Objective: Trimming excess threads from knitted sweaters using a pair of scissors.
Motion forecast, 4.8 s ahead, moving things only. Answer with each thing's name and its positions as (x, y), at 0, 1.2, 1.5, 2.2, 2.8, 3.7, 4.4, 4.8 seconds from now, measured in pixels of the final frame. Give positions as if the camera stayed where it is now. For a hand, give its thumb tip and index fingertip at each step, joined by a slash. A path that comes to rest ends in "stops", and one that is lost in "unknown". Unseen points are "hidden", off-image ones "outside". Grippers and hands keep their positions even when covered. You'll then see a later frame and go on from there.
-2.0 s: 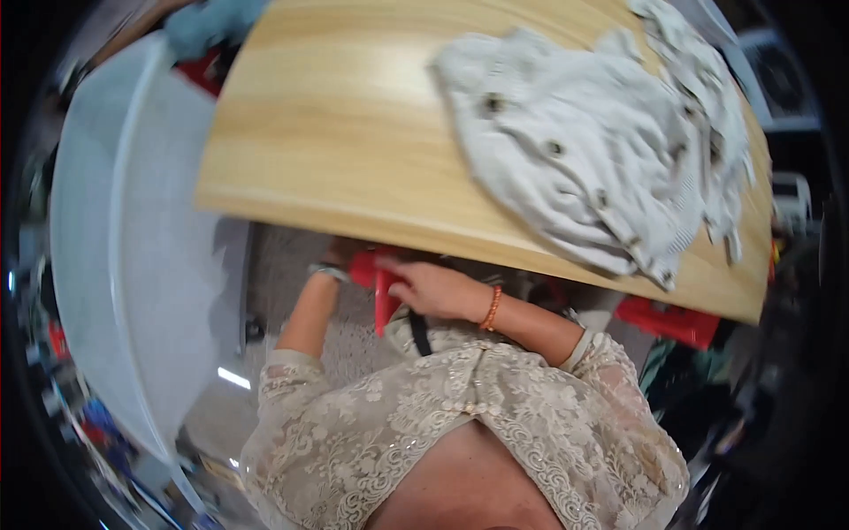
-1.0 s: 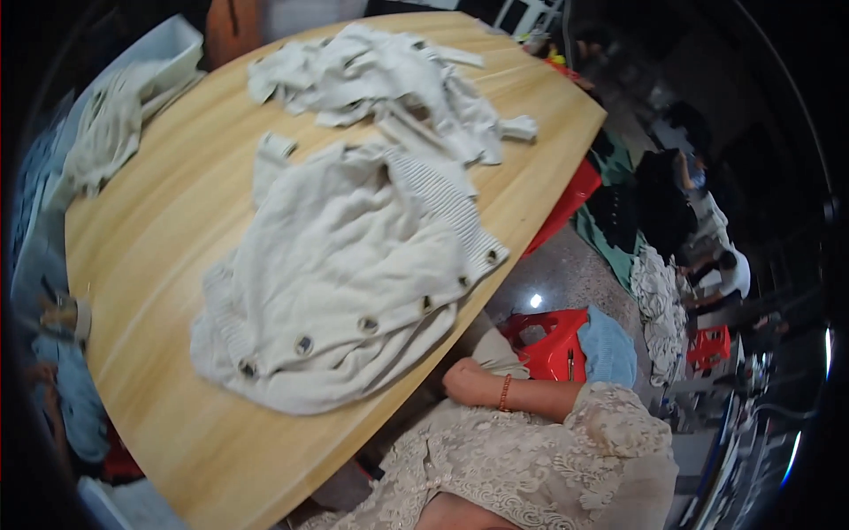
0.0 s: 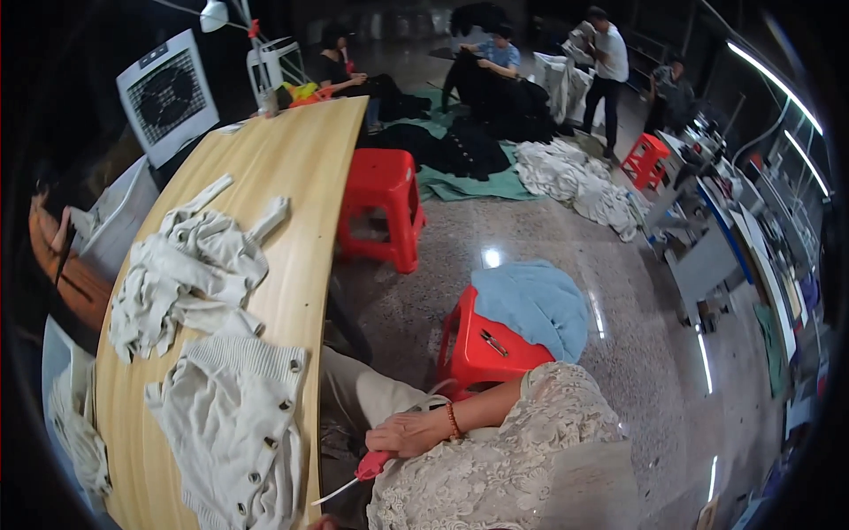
red air blow gun with metal nozzle: (373, 465) (276, 484) (327, 431) (365, 405) (389, 362) (280, 362) (218, 360) (236, 373)
off-white buttoned knit cardigan: (232, 424) (232, 424) (232, 424) (245, 425) (229, 418) (226, 463) (206, 471) (212, 480)
left hand: (326, 520)/(315, 510) (301, 497)/(274, 479) (299, 499)/(270, 482) (301, 443)/(290, 433) (316, 373)/(305, 355) outside/(245, 529) outside outside
right hand: (388, 454)/(384, 448) (292, 475)/(277, 463) (339, 434)/(324, 422) (381, 409)/(364, 397) (400, 373)/(390, 357) (305, 360)/(285, 350) (239, 364)/(226, 349) (267, 381)/(244, 366)

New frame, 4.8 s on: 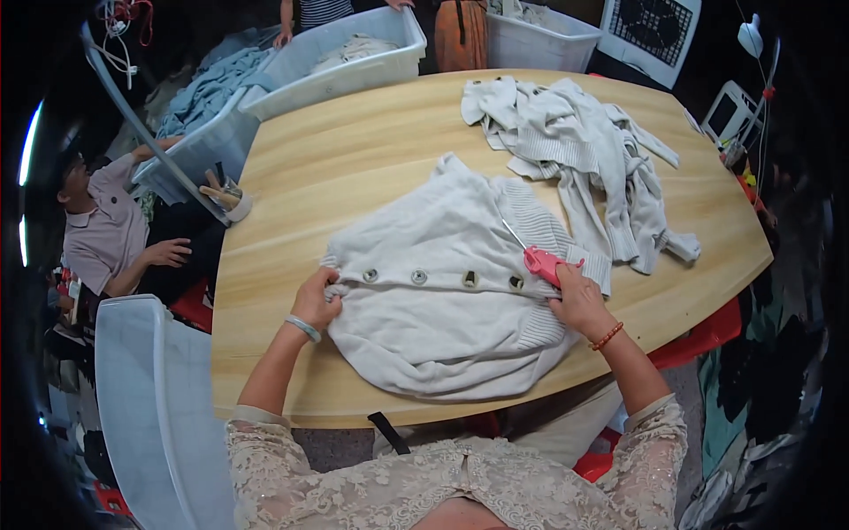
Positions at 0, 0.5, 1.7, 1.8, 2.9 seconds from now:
red air blow gun with metal nozzle: (544, 264) (529, 232) (631, 265) (640, 265) (636, 292)
off-white buttoned knit cardigan: (444, 291) (492, 258) stops
off-white buttoned knit cardigan: hidden hidden (565, 187) (565, 187) (591, 275)
left hand: (336, 298)/(332, 277) (319, 299)/(313, 267) (485, 242)/(482, 208) (497, 237)/(498, 202) (572, 274)/(601, 247)
right hand: (550, 301)/(557, 272) (534, 263)/(544, 243) (622, 280)/(613, 275) (628, 276)/(620, 271) (621, 328)/(627, 324)

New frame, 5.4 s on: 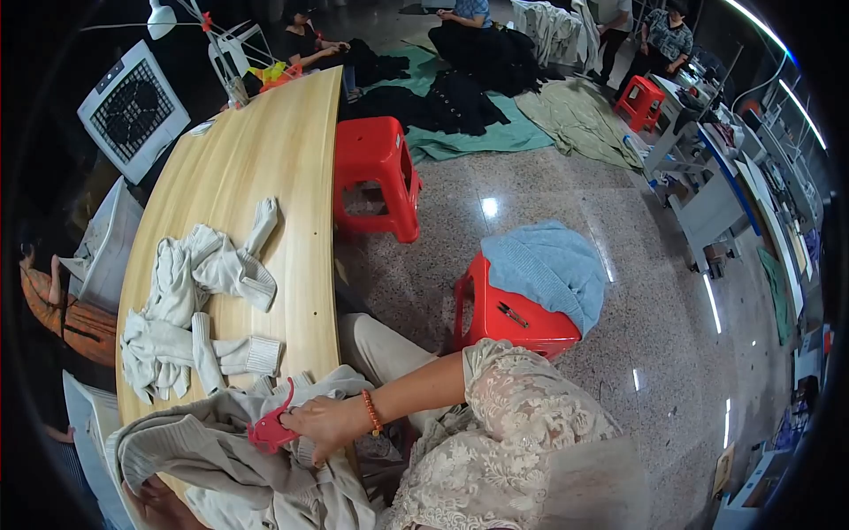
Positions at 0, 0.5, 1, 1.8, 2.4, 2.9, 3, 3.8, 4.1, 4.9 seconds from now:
red air blow gun with metal nozzle: (271, 429) (247, 400) (137, 323) (245, 421) (211, 411) (291, 470) (275, 454) (53, 286) (232, 385) (261, 399)
off-white buttoned knit cardigan: (219, 444) (187, 446) (229, 494) (195, 478) (259, 497) (261, 504) (259, 500) (167, 506) outside (251, 501)
right hand: (322, 459)/(295, 425) (277, 400)/(267, 392) (183, 310)/(177, 298) (274, 436)/(260, 416) (239, 426)/(229, 403) (322, 473)/(296, 462) (309, 460)/(285, 448) (58, 320)/(48, 288) (260, 385)/(246, 386) (278, 398)/(265, 395)

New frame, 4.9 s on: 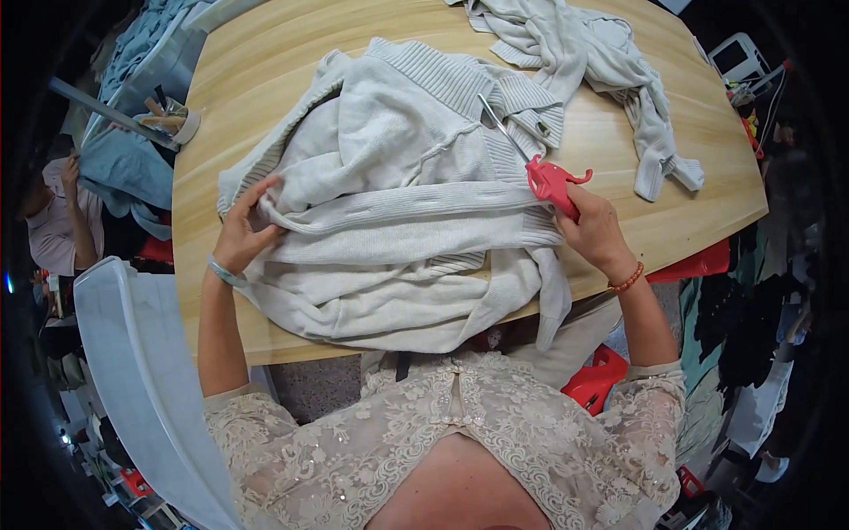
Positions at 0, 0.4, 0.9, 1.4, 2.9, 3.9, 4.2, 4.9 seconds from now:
red air blow gun with metal nozzle: (553, 187) (624, 216) (622, 215) (629, 300) (558, 301) (516, 317) (542, 275) (560, 259)
off-white buttoned knit cardigan: (398, 166) (402, 204) (419, 180) (419, 180) (419, 180) (419, 184) (408, 168) (409, 126)
left hand: (279, 226)/(277, 187) (203, 270)/(207, 264) (485, 272)/(512, 239) (529, 272)/(556, 240) (411, 275)/(426, 237) (375, 251)/(381, 204) (313, 132)/(320, 117) (311, 71)/(315, 65)
right hand: (560, 210)/(560, 193) (615, 256)/(610, 250) (622, 233)/(630, 223) (626, 316)/(637, 291) (566, 321)/(566, 292) (520, 342)/(537, 323) (544, 302)/(564, 296) (556, 281)/(577, 281)

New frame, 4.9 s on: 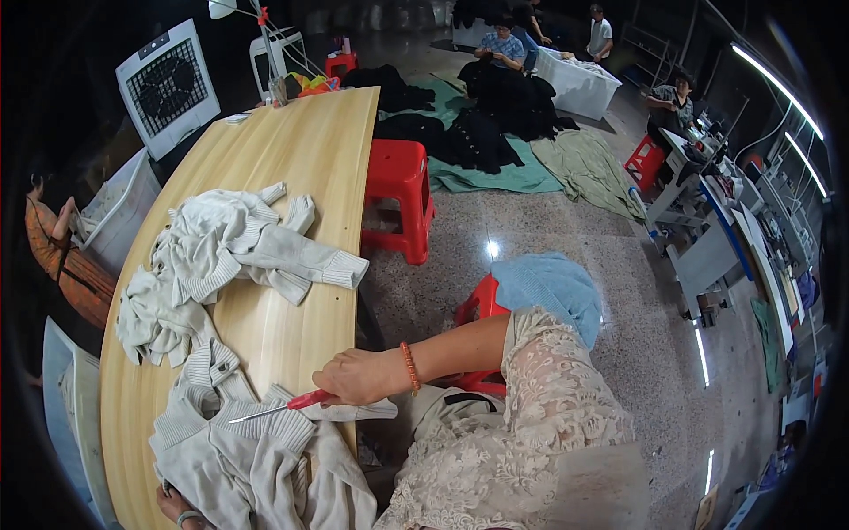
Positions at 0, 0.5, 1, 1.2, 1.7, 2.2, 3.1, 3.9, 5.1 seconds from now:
red air blow gun with metal nozzle: (309, 399) (316, 379) (231, 378) (235, 411) (216, 369) (232, 364) (298, 522) (307, 489) (324, 415)
off-white buttoned knit cardigan: (225, 444) (227, 470) (218, 494) (217, 496) (213, 491) (208, 519) outside (213, 525) (207, 488)
left hand: (168, 487)/(164, 482) (162, 494)/(151, 479) (289, 521)/(265, 500) (299, 521)/(284, 506) (153, 529)/(145, 519) outside outside outside (263, 471)/(253, 464)
right hand: (327, 405)/(335, 383) (322, 390)/(333, 373) (255, 390)/(244, 378) (261, 403)/(249, 396) (235, 364)/(214, 357) (257, 376)/(228, 362) (310, 515)/(290, 513) (319, 488)/(297, 488) (334, 419)/(318, 415)

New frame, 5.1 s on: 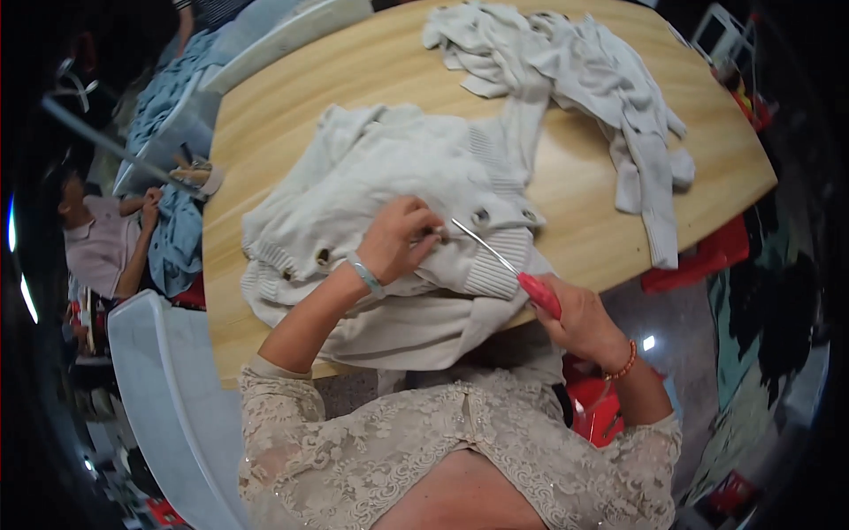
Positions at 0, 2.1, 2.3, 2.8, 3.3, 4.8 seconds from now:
off-white buttoned knit cardigan: (391, 192) (370, 210) (370, 206) (375, 204) (365, 187) (388, 204)
left hand: (431, 238)/(435, 225) (335, 272)/(336, 244) (328, 268)/(329, 244) (278, 252)/(283, 238) (244, 186)/(248, 168) (248, 233)/(247, 211)
right hand: (538, 306)/(535, 286) (439, 395)/(425, 377) (448, 398)/(428, 386) (517, 239)/(503, 206) (528, 93)/(518, 80) (454, 187)/(442, 174)

